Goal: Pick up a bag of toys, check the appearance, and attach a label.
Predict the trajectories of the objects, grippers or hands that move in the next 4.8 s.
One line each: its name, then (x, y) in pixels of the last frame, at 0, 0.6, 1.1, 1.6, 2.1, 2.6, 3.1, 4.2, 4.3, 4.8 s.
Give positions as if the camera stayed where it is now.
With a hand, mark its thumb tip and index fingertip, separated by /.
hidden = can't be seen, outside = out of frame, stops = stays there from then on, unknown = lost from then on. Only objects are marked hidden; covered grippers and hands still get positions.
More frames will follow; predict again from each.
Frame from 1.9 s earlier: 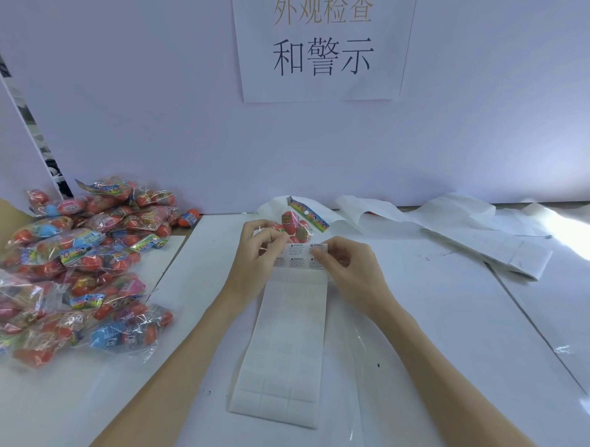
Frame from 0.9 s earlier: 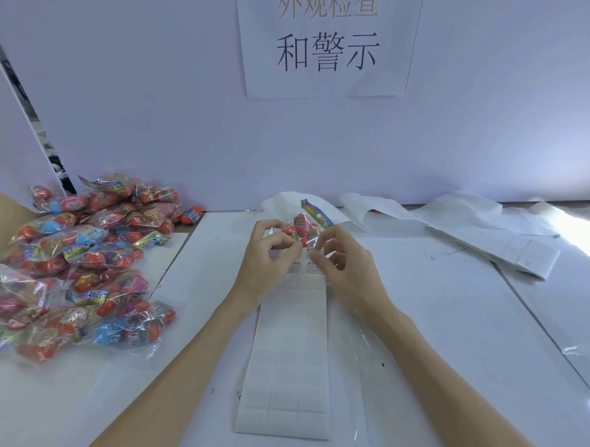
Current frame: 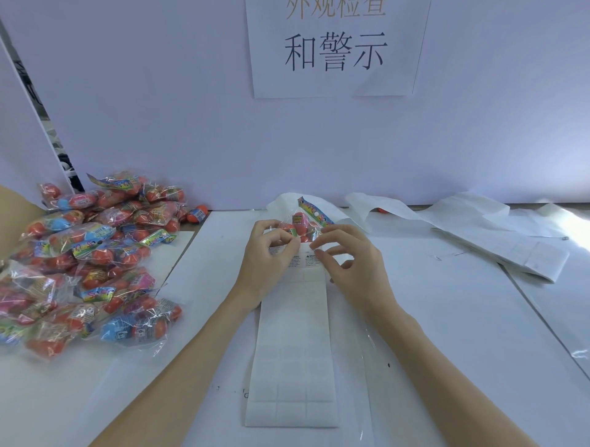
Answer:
clear bag of red toy eggs with colorful header: (305, 224) (291, 212) (299, 214) (322, 232) (310, 224) (296, 211) (302, 219) (303, 228) stops
long white label backing strip: (299, 275) (301, 270) (296, 281) (307, 284) (304, 273) stops
small white warning label: (315, 250) hidden hidden hidden (322, 249) (344, 229) (330, 230) (319, 241) stops
left hand: (297, 240)/(300, 247) (277, 216)/(290, 220) (294, 228)/(302, 228) (306, 273)/(314, 258) (297, 242)/(295, 248) (280, 217)/(292, 224) (294, 229)/(276, 195) (306, 233)/(296, 216) (309, 231)/(298, 216) (313, 241)/(294, 215)
right hand: (319, 251)/(313, 247) (340, 240)/(337, 233) (319, 253)/(311, 249) (336, 263)/(332, 252) (326, 247)/(319, 241) (355, 233)/(347, 226) (336, 231)/(335, 218) (328, 239)/(329, 227) (329, 240)/(330, 226) (326, 245)/(327, 230)

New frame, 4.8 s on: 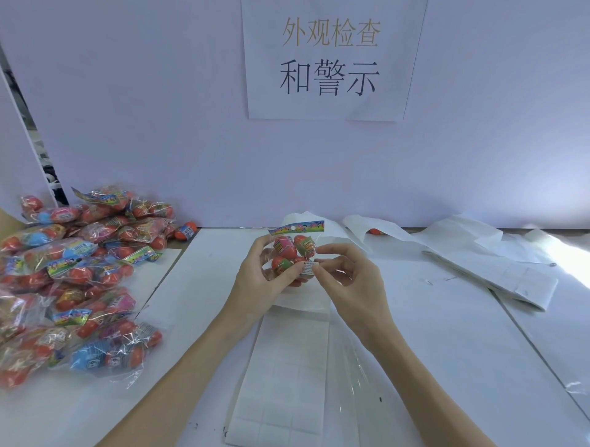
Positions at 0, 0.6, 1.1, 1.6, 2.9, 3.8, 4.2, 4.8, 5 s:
clear bag of red toy eggs with colorful header: (294, 249) (298, 246) (302, 249) (301, 254) (87, 306) stops
clear bag of red toy eggs with colorful header: (144, 230) (144, 230) (144, 230) (144, 230) (144, 230) (273, 240) (276, 237) (310, 289) (312, 290)
left hand: (304, 263)/(285, 236) (307, 257)/(292, 234) (308, 263)/(296, 239) (307, 262)/(298, 244) (188, 250)/(161, 237) (286, 252)/(274, 217) (291, 239)/(270, 212) (291, 247)/(305, 259) (294, 251)/(291, 266)
right hand: (317, 268)/(318, 253) (319, 252)/(313, 259) (318, 257)/(314, 265) (311, 266)/(315, 274) (371, 245)/(351, 219) (343, 249)/(331, 232) (329, 253)/(316, 241) (332, 256)/(311, 259) (336, 255)/(314, 257)

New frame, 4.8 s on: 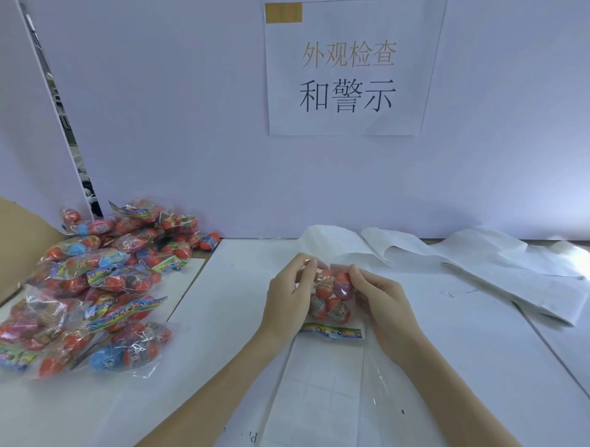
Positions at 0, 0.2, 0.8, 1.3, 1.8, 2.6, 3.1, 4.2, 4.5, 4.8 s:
clear bag of red toy eggs with colorful header: (331, 300) (332, 301) (341, 291) (337, 293) (328, 289) (321, 290) (325, 287) (313, 287) (317, 266) (331, 264)
left hand: (311, 259)/(325, 270) (314, 262)/(311, 277) (311, 251)/(313, 266) (296, 256)/(302, 266) (293, 251)/(297, 264) (305, 260)/(299, 248) (302, 261)/(304, 267) (289, 245)/(295, 259) (290, 243)/(300, 246) (301, 259)/(305, 248)
right hand: (351, 268)/(331, 271) (355, 267)/(333, 268) (342, 270)/(336, 284) (362, 259)/(335, 259) (352, 265)/(330, 274) (342, 267)/(322, 273) (343, 266)/(325, 275) (341, 271)/(328, 273) (348, 261)/(331, 257) (349, 273)/(365, 233)

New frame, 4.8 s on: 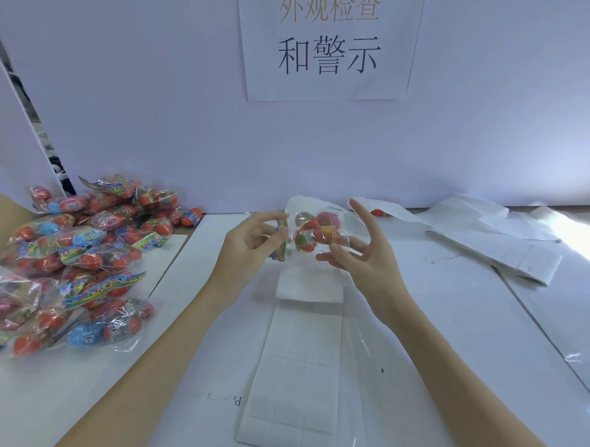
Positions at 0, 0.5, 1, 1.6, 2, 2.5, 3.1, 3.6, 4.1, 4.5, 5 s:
clear bag of red toy eggs with colorful header: (312, 232) (309, 240) (311, 249) (305, 252) (314, 266) (297, 264) (303, 266) (298, 270) (306, 236) (301, 240) (292, 240)
left hand: (284, 230)/(287, 219) (279, 225)/(283, 235) (276, 222)/(287, 237) (279, 226)/(283, 234) (290, 225)/(291, 239) (287, 228)/(291, 228) (284, 222)/(284, 235) (283, 225)/(281, 243) (292, 226)/(291, 227) (276, 217)/(269, 216) (269, 226)/(267, 221)
right hand: (332, 242)/(348, 201) (338, 256)/(329, 222) (349, 225)/(330, 237) (339, 230)/(327, 239) (341, 234)/(336, 248) (335, 230)/(322, 237) (336, 234)/(326, 244) (333, 234)/(321, 246) (335, 228)/(327, 238) (323, 245)/(326, 223) (322, 261)/(316, 258)

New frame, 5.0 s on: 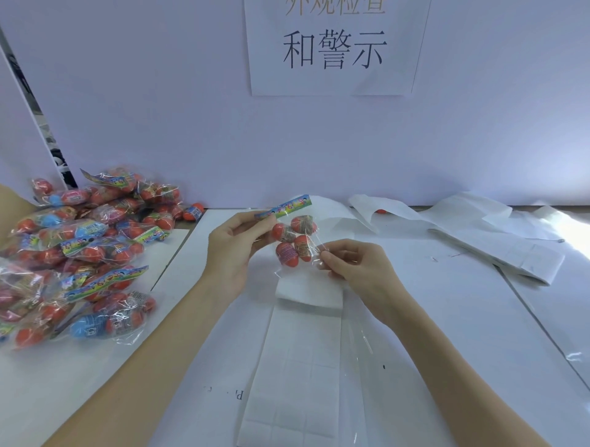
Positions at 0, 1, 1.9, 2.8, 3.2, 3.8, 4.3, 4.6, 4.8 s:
clear bag of red toy eggs with colorful header: (295, 236) (299, 229) (247, 192) (292, 223) (291, 225) stops
long white label backing strip: (310, 291) (310, 291) (299, 289) (303, 278) stops
small white warning label: hidden hidden (300, 275) (308, 257) stops
left hand: (272, 222)/(270, 217) (270, 217)/(266, 215) (240, 213)/(265, 210) (298, 249)/(299, 254) (296, 254)/(296, 257) (290, 249)/(294, 260) (291, 249)/(296, 258) (294, 251)/(295, 261) (296, 249)/(294, 262)
right hand: (325, 257)/(319, 254) (312, 262)/(321, 236) (294, 288)/(303, 249) (323, 254)/(317, 250) (321, 259)/(314, 256) (318, 257)/(299, 245) (320, 258)/(300, 248) (307, 264)/(300, 252) (310, 262)/(304, 254)

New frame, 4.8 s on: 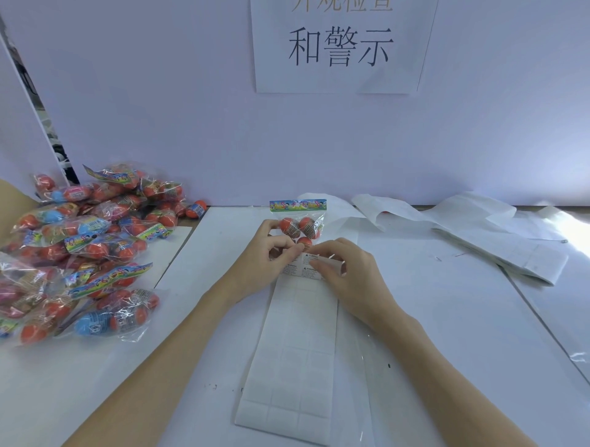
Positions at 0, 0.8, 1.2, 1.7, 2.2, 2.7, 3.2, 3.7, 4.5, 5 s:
clear bag of red toy eggs with colorful header: (300, 226) (299, 226) (297, 224) (294, 223) (282, 204) (303, 213) (303, 217) (306, 219) (309, 221) (316, 217)
small white warning label: (310, 259) (308, 258) (319, 243) (334, 226) (326, 231) (333, 225) (340, 222) (321, 242) (318, 244) hidden
left hand: (300, 248)/(298, 261) (297, 246)/(299, 260) (298, 245)/(299, 257) (296, 237)/(302, 254) (294, 226)/(285, 235) (321, 241)/(309, 218) (314, 244)/(310, 222) (314, 235)/(314, 225) (317, 239)/(318, 226) (320, 237)/(320, 224)
right hand: (314, 261)/(308, 253) (313, 260)/(301, 252) (331, 247)/(309, 235) (342, 230)/(340, 226) (333, 231)/(334, 208) (343, 225)/(376, 187) (349, 223)/(382, 185) (330, 240)/(347, 204) (327, 242)/(340, 210) (326, 232)/(325, 237)

